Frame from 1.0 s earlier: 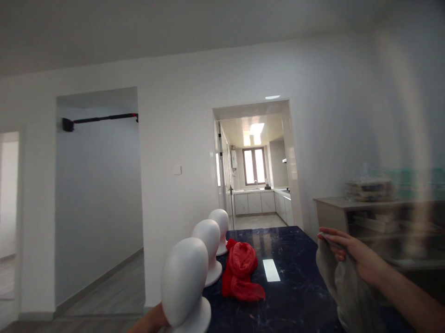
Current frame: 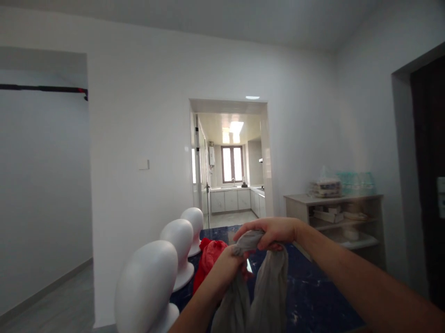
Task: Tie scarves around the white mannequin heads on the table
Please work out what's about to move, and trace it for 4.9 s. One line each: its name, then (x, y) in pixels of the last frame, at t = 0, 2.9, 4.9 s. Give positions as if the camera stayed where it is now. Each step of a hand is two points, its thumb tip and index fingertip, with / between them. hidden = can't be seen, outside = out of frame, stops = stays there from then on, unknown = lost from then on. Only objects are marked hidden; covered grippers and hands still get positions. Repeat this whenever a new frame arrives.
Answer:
gray scarf: (259, 273) (233, 243) (234, 262)
left hand: (252, 252)/(253, 255) (241, 267)/(235, 256) unknown
right hand: (261, 253)/(236, 239) (279, 274)/(274, 271) (274, 274)/(271, 259)

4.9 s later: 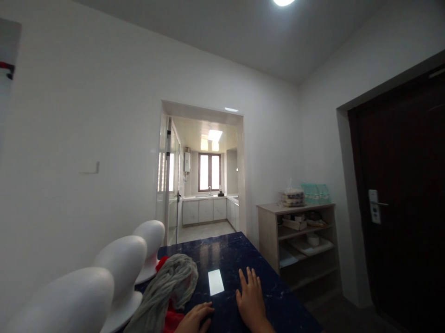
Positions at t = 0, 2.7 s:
white mannequin head: (70, 307) (192, 279)
right hand: (240, 294)/(239, 276) (238, 299)/(237, 290)

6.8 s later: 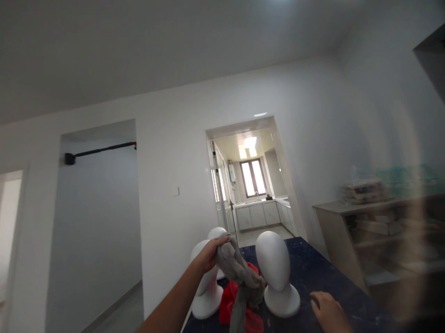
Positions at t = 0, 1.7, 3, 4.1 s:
gray scarf: hidden (235, 307) (242, 295) (285, 222)

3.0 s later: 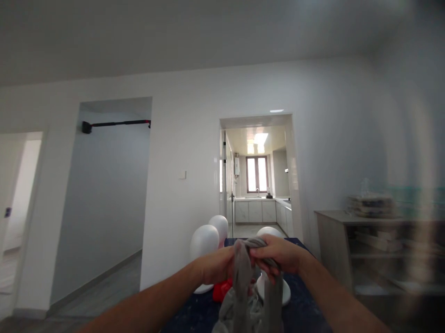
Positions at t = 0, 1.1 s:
gray scarf: (245, 277) (296, 219)
left hand: (249, 250)/(254, 272) (230, 201)/(231, 202)
right hand: (252, 254)/(254, 264) (320, 226)/(317, 231)

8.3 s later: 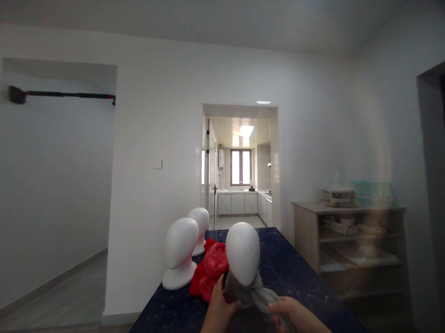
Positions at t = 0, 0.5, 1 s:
gray scarf: (254, 296) (266, 300) (275, 286)
right hand: (271, 309)/(270, 313) outside/(284, 320) (326, 290)/(323, 290)

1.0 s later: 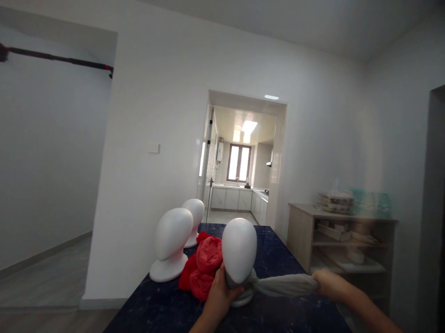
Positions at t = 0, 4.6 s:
gray scarf: (268, 286) (276, 243)
red scarf: (203, 265) (219, 247)
left hand: (240, 290)/(231, 264) (231, 204)/(230, 208)
right hand: (320, 294)/(317, 293) (263, 270)/(261, 262)

